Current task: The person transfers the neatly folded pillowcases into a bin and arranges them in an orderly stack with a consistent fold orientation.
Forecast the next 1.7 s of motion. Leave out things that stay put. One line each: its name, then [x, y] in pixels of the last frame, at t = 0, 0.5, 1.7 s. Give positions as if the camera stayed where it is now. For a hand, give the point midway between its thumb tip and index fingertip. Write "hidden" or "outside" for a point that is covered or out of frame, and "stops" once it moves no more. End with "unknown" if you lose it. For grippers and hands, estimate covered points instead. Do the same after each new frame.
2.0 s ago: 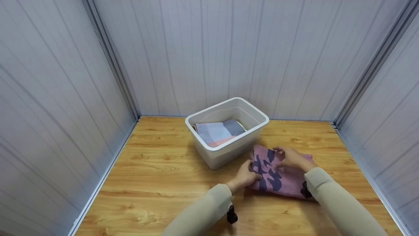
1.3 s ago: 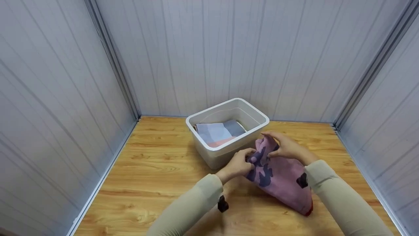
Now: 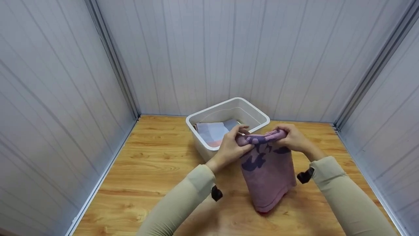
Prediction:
folded pink pillowcase with dark pattern: [268, 169] [264, 153] hidden
left hand: [249, 135] [243, 146] unknown
right hand: [269, 138] [276, 128] unknown

